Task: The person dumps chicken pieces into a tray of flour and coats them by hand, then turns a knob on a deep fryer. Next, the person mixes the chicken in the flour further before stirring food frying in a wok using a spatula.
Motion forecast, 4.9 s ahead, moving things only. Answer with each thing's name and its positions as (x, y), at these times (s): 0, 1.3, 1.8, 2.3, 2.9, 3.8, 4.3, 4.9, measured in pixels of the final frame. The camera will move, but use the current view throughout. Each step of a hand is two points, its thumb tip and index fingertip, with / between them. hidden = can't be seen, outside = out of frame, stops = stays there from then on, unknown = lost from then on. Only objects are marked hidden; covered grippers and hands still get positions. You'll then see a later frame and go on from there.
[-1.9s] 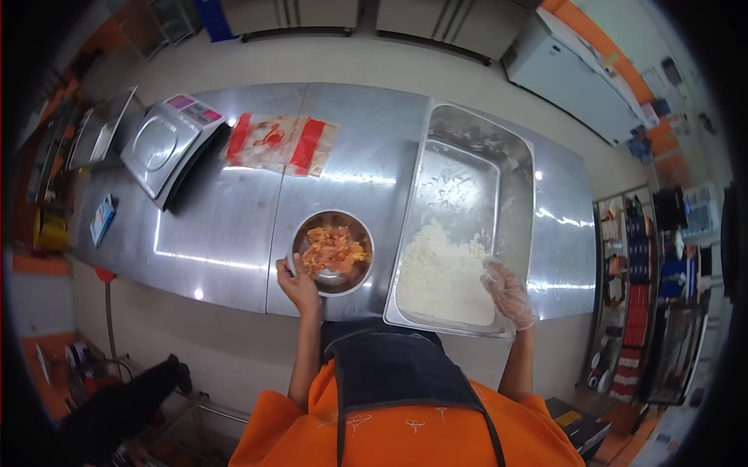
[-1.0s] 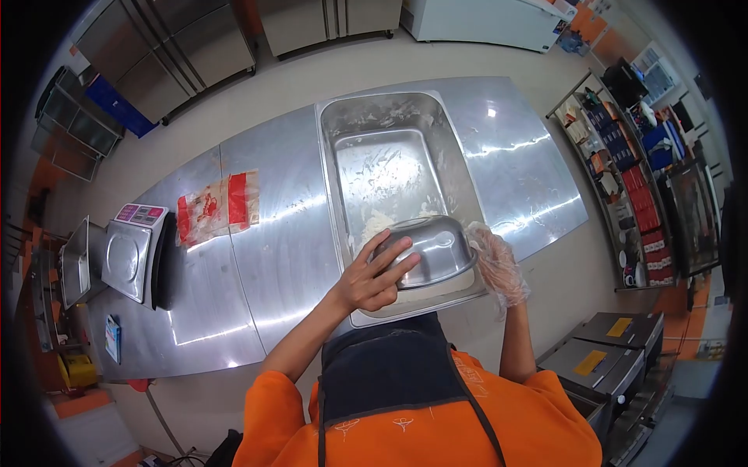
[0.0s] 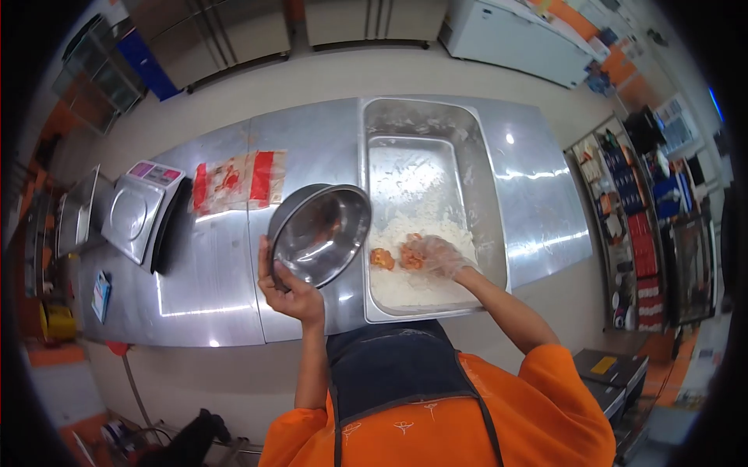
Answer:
round steel bowl: (320, 236) (279, 258) stops
chicken pieces: (403, 255) (411, 255) (399, 247) (402, 234) (394, 249) (413, 232) (405, 232) (394, 238)
left hand: (276, 261)/(274, 255) (232, 296)/(232, 292) (240, 292)/(237, 291) (238, 293)/(236, 291) (239, 293)/(238, 293) (239, 293)/(238, 292) (240, 293)/(240, 292) (239, 294)/(235, 289)
right hand: (413, 260)/(413, 250) (437, 290)/(446, 271) (396, 265)/(392, 231) (414, 236)/(399, 215) (383, 266)/(371, 234) (403, 224)/(409, 204) (405, 229)/(404, 204) (407, 256)/(405, 231)

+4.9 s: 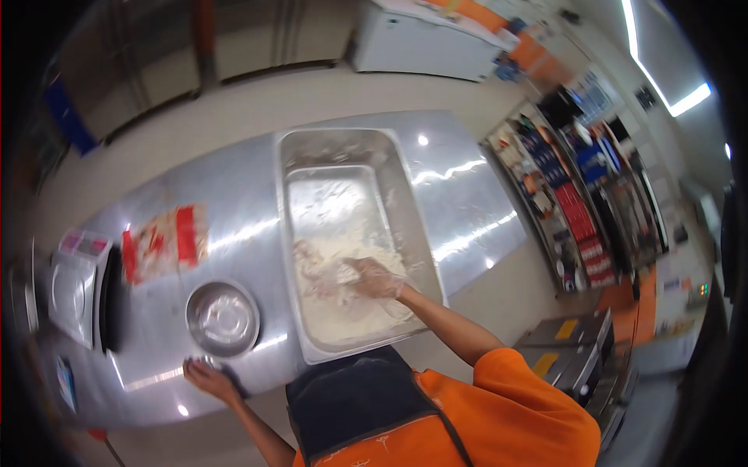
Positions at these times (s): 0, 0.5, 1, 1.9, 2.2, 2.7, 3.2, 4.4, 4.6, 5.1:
chicken pieces: (328, 276) (332, 276) (343, 276) (365, 277) hidden hidden hidden hidden hidden hidden
steel fryer door with yellow label: (545, 365) (545, 365) (545, 365) (545, 365) (545, 365) (545, 365) (545, 366) (525, 297) stops

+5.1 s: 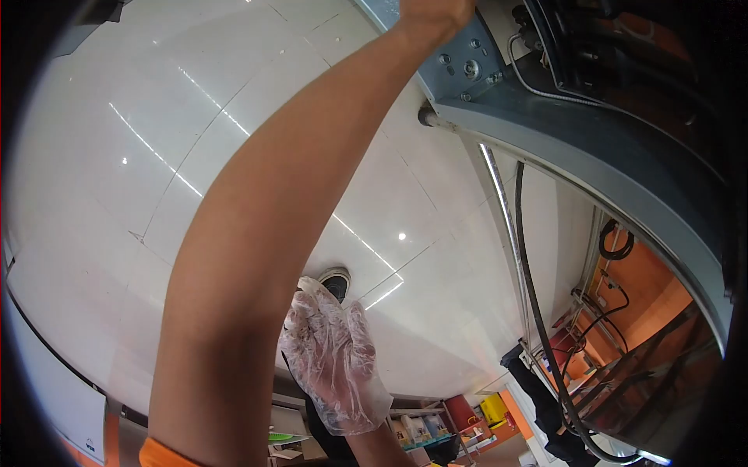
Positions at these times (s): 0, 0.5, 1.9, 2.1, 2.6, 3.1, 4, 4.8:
right hand: (364, 307)/(313, 285) (372, 305)/(322, 284) (409, 446)/(370, 412) outside outside outside outside outside

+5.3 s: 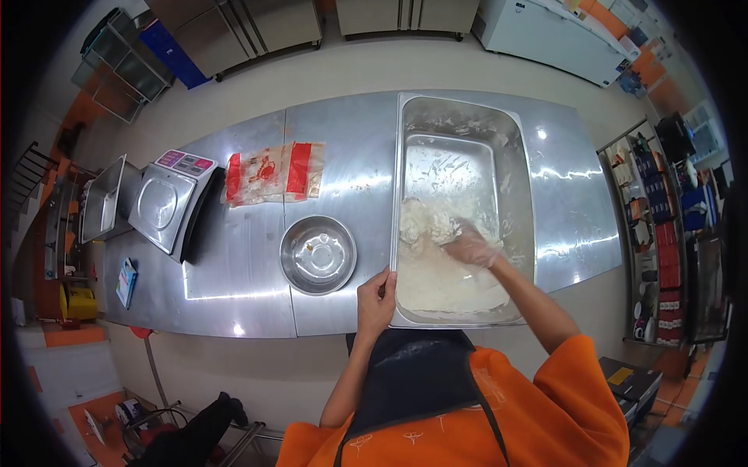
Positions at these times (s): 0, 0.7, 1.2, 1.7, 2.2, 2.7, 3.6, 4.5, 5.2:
chicken pieces: (428, 226) (443, 227) (423, 244) (434, 236) (441, 227) (429, 236) (423, 220) (440, 243) (421, 245)
right hand: (430, 242)/(430, 227) (441, 233)/(445, 210) (424, 260)/(416, 234) (434, 249)/(419, 227) (442, 247)/(439, 224) (438, 243)/(433, 215) (413, 241)/(407, 203) (450, 244)/(443, 221) (453, 285)/(449, 279)

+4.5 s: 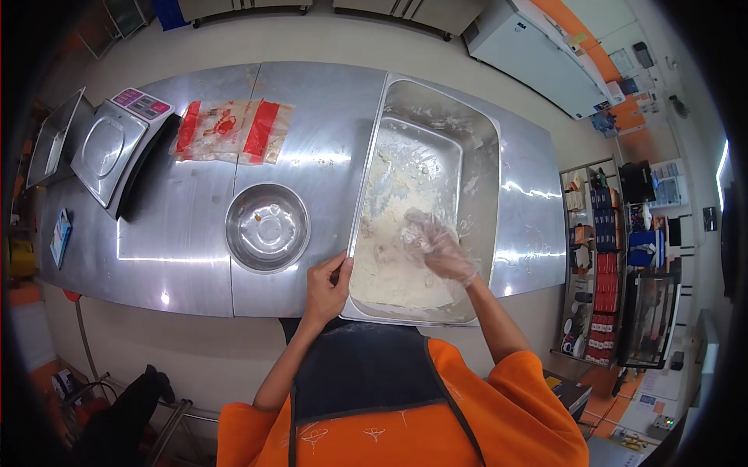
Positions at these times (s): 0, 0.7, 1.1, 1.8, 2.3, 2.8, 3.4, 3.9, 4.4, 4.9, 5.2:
chicken pieces: (408, 235) (388, 234) (389, 232) (386, 243) (396, 249) (394, 242) (381, 237) (385, 222) (384, 198) (428, 235) (432, 258)
right hand: (415, 237)/(413, 212) (406, 279)/(400, 272) (366, 255)/(366, 246) (381, 249)/(384, 234) (396, 269)/(386, 241) (394, 239)/(394, 217) (383, 242)/(382, 210) (382, 238)/(380, 215) (375, 185)/(373, 168) (399, 254)/(396, 235) (411, 264)/(403, 262)

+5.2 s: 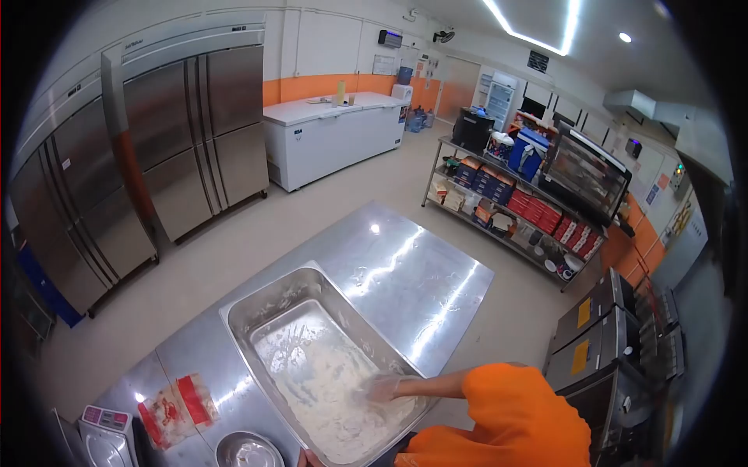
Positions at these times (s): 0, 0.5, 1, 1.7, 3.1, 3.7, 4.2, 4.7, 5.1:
chicken pieces: (360, 397) (344, 400) (324, 403) (332, 416) (335, 396) (320, 399) (355, 389) (335, 408) (309, 409)
right hand: (361, 406)/(357, 408) (327, 431)/(320, 428) (339, 405)/(321, 394) (342, 426)/(318, 414) (342, 392)/(325, 386) (314, 398)/(302, 388) (358, 384)/(356, 375) (336, 422)/(336, 418) (321, 427)/(302, 403)

